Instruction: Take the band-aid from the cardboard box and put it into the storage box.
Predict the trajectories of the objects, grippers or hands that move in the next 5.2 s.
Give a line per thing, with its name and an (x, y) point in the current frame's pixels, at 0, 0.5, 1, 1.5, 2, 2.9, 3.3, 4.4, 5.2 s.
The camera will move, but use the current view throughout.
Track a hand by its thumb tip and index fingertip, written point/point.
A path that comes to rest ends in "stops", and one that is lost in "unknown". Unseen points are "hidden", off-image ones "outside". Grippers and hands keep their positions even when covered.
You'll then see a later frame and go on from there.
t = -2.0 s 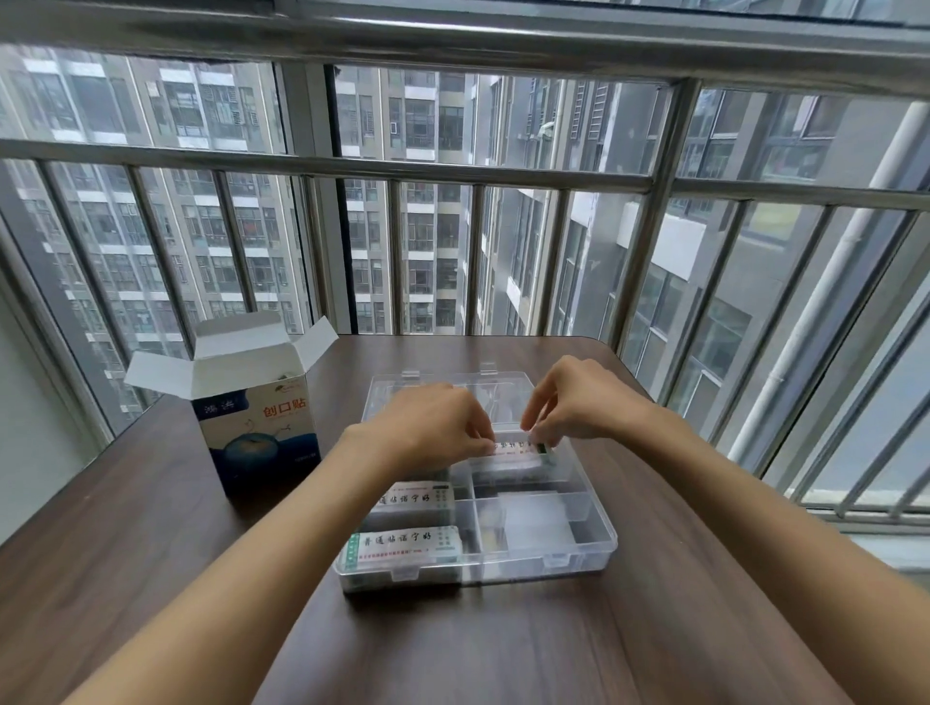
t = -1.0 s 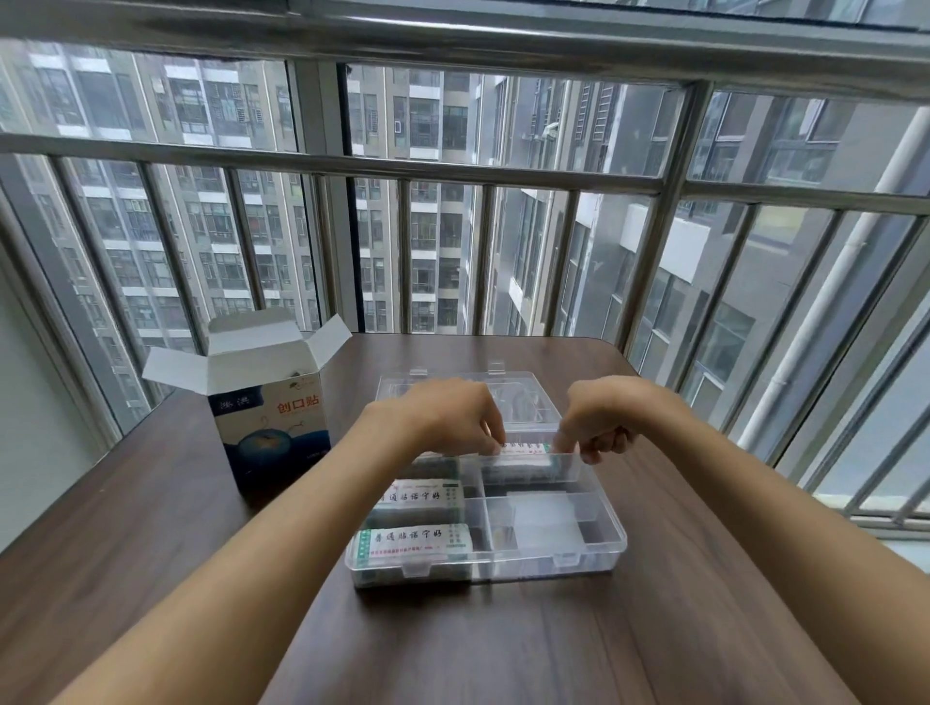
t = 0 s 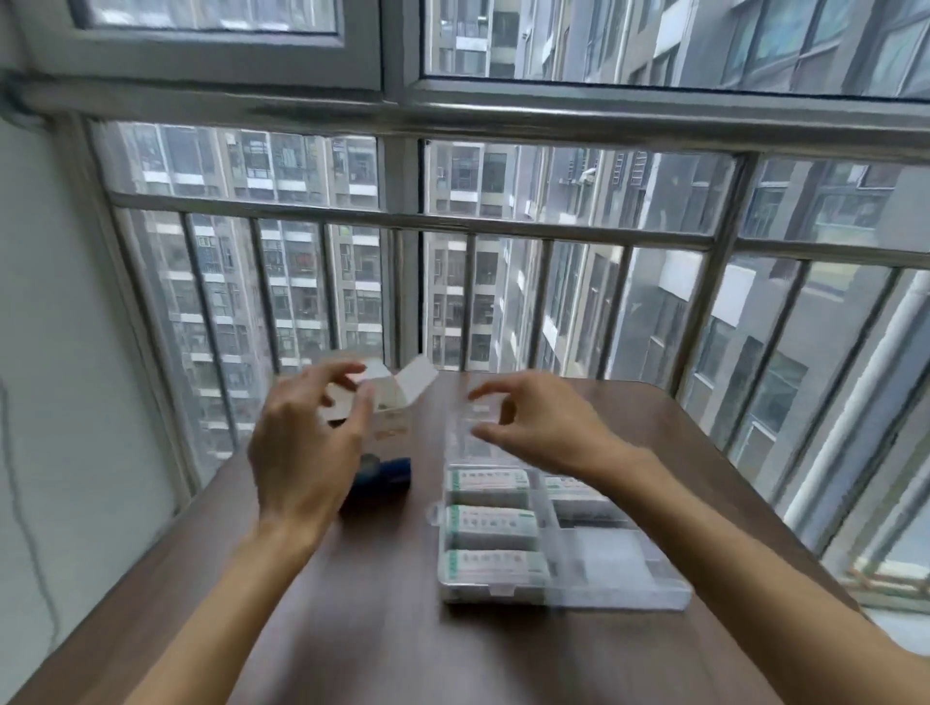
blue and white cardboard band-aid box: (372, 433) (367, 434) (367, 432) (334, 441) (341, 449) stops
small bunch of wrapped band-aids: hidden hidden hidden hidden (380, 390) (571, 385) (563, 403) (563, 404) (563, 423)
left hand: (370, 379)/(365, 364) (324, 419)/(333, 440) (333, 430)/(346, 403) (279, 398)/(303, 394) (252, 393)/(226, 395) (563, 382)/(569, 405) (550, 391)/(565, 409) (557, 387)/(561, 405) (537, 376)/(547, 402)
right hand: (469, 420)/(457, 390) (397, 490)/(388, 493) (388, 451)/(389, 434) (350, 449)/(367, 455) (379, 411)/(368, 405) (574, 380)/(575, 371) (595, 381)/(591, 376) (565, 408)/(550, 413) (567, 422)/(551, 404)

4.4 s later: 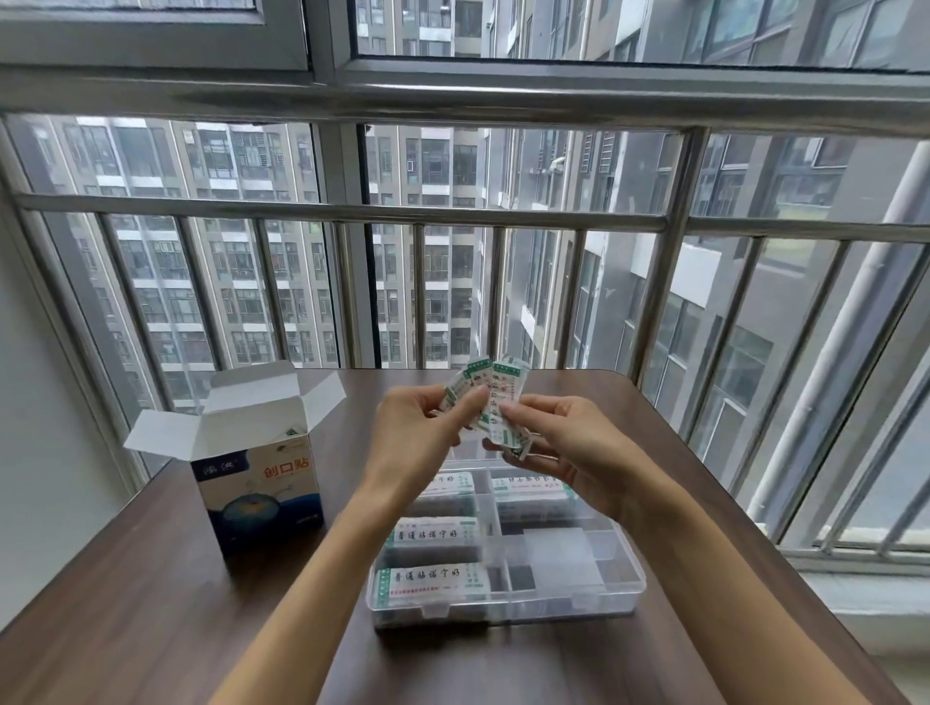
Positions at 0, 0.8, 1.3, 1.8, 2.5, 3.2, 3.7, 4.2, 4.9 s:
small bunch of wrapped band-aids: (491, 400) (494, 419) (526, 417) (531, 480) stops
left hand: (487, 381)/(493, 401) (466, 370)/(480, 397) (511, 404)/(514, 396) (522, 460)/(519, 453) (518, 471)/(524, 471) (514, 474)/(524, 474) (483, 421)/(490, 413) (192, 436)/(120, 412) (210, 450)/(220, 454)
right hand: (497, 403)/(484, 409) (500, 418)/(485, 399) (547, 427)/(521, 407) (544, 474)/(528, 465) (547, 478)/(535, 476) (562, 480)/(583, 488) (563, 443)/(576, 453) (313, 465)/(279, 392) (327, 452)/(295, 430)

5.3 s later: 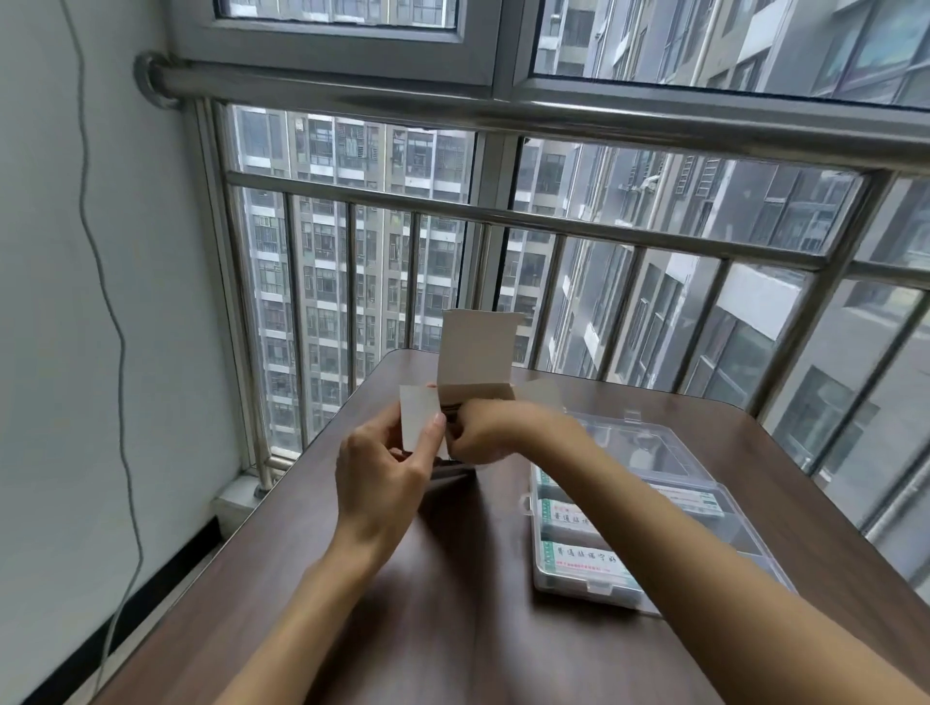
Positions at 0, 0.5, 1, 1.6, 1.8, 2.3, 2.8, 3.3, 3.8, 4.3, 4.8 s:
blue and white cardboard band-aid box: (458, 411) (452, 422) (444, 436) (451, 429) stops
bunch of green and white band-aids: hidden hidden (478, 390) (671, 415) (663, 436) (693, 424) (665, 428) (620, 401) (628, 385) (636, 389) (659, 395)
single wrapped band-aid: hidden hidden hidden hidden hidden hidden (725, 427) (745, 433) (691, 529) (698, 540) (704, 552)
left hand: (444, 409)/(443, 400) (408, 396)/(410, 394) (389, 389)/(381, 383) (571, 374)/(612, 463) (655, 390)/(671, 453) (683, 413)/(695, 425) (675, 422)/(676, 422) (627, 394)/(639, 383) (634, 377)/(645, 366) (643, 377)/(650, 368) (670, 390)/(678, 379)
right hand: (449, 438)/(457, 450) (460, 407)/(447, 411) (475, 393)/(458, 396) (676, 421)/(672, 391) (687, 454)/(670, 416) (699, 419)/(698, 386) (706, 426)/(680, 426) (738, 434)/(704, 424) (679, 520)/(661, 509) (671, 520)/(654, 515) (725, 390)/(700, 391)

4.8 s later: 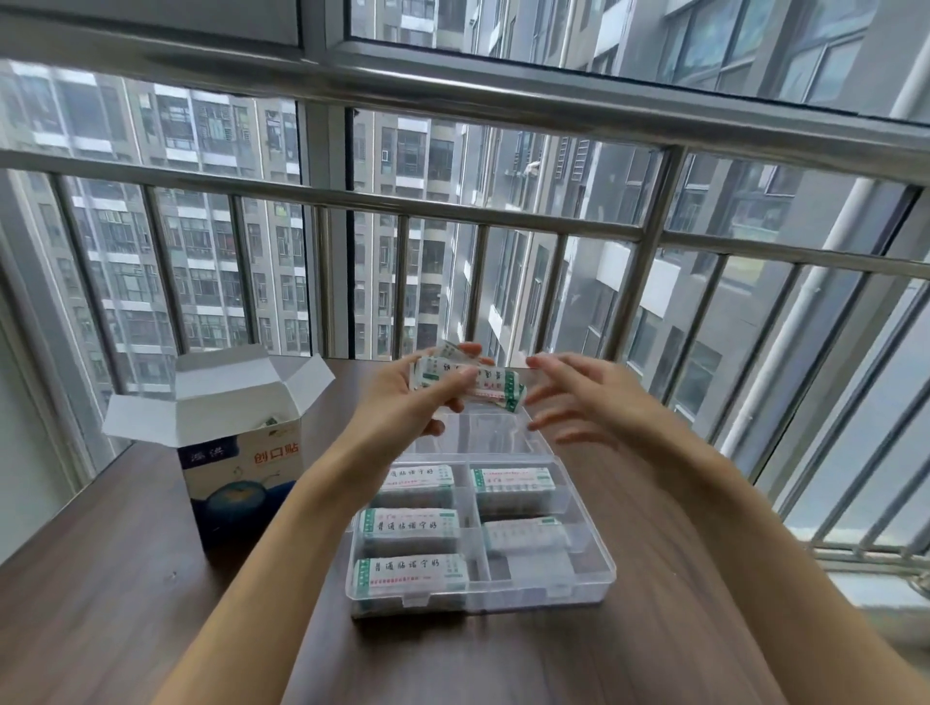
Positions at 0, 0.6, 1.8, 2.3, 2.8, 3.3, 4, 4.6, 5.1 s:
bunch of green and white band-aids: (466, 379) (487, 368) (516, 410) (527, 503) (531, 522) (529, 525) stops
left hand: (476, 372)/(485, 360) (480, 378)/(502, 377) (473, 367)/(488, 399) (502, 491)/(509, 485) (527, 530)/(503, 522) (511, 536)/(499, 526) (515, 535)/(511, 516) stops
right hand: (531, 366)/(517, 369) (519, 395)/(490, 391) (508, 407)/(506, 387) (532, 499)/(520, 484) (532, 512)/(513, 506) (554, 504)/(573, 497) (545, 502)/(557, 487) (552, 516)/(580, 525) (562, 501)/(573, 520)

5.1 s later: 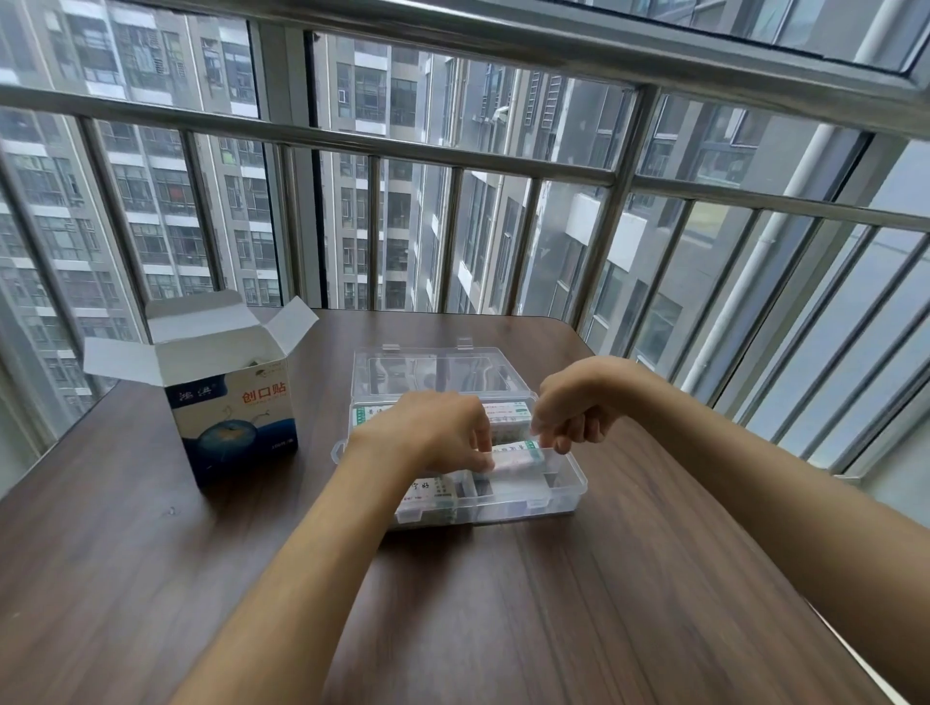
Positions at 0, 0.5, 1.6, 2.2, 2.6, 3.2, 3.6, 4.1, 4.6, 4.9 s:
blue and white cardboard band-aid box: (225, 390) (225, 390) (256, 390) (247, 383) (220, 379) (215, 418) stops
fanned bunch of wrapped band-aids: hidden hidden hidden hidden (218, 372) (201, 339) (234, 283) (405, 354) (382, 389) (390, 398)
single wrapped band-aid: hidden hidden hidden hidden hidden hidden hidden hidden (507, 427) (502, 447)
left hand: (496, 458)/(490, 447) (491, 424)/(488, 423) (195, 378)/(216, 374) (210, 381)/(221, 382) (153, 357)/(176, 366) (126, 352)/(158, 366) outside (415, 328)/(442, 349) (380, 364)/(416, 363) (392, 372)/(428, 373)
right hand: (539, 431)/(550, 445) (538, 405)/(550, 420) (279, 386)/(259, 396) (271, 429)/(287, 417) (227, 385)/(259, 399) (209, 334)/(208, 339) (240, 286)/(224, 295) (431, 356)/(397, 378) (525, 427)/(520, 420) (526, 432)/(504, 437)

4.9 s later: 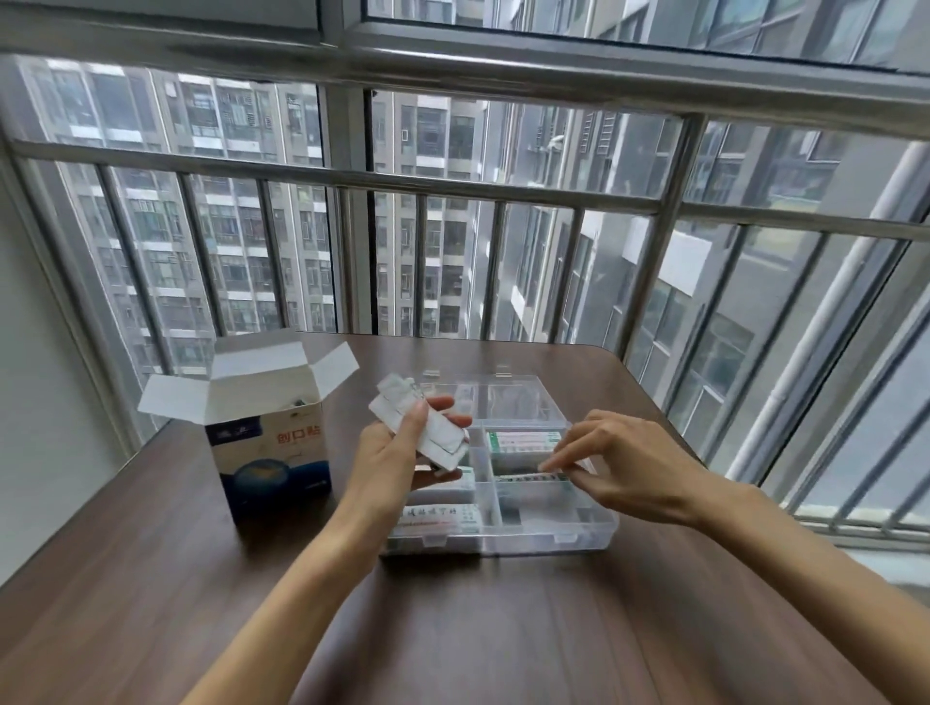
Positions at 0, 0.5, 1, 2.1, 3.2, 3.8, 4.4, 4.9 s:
fanned bunch of wrapped band-aids: (420, 423) (441, 436) (459, 430) (428, 443) (395, 410) (433, 430) (431, 436) (440, 427)
single wrapped band-aid: hidden hidden hidden (480, 401) (526, 468) (527, 483) stops
left hand: (422, 398)/(457, 400) (469, 417)/(480, 417) (463, 430)/(487, 425) (435, 414)/(473, 427) (412, 398)/(438, 399) (450, 419)/(467, 424) (463, 437)/(460, 429) (440, 433)/(466, 425)
right hand: (556, 463)/(534, 467) (455, 404)/(451, 397) (460, 418)/(461, 412) (495, 418)/(485, 397) (528, 467)/(513, 464) (435, 407)/(446, 424) (445, 420)/(447, 441) (488, 362)/(492, 363)

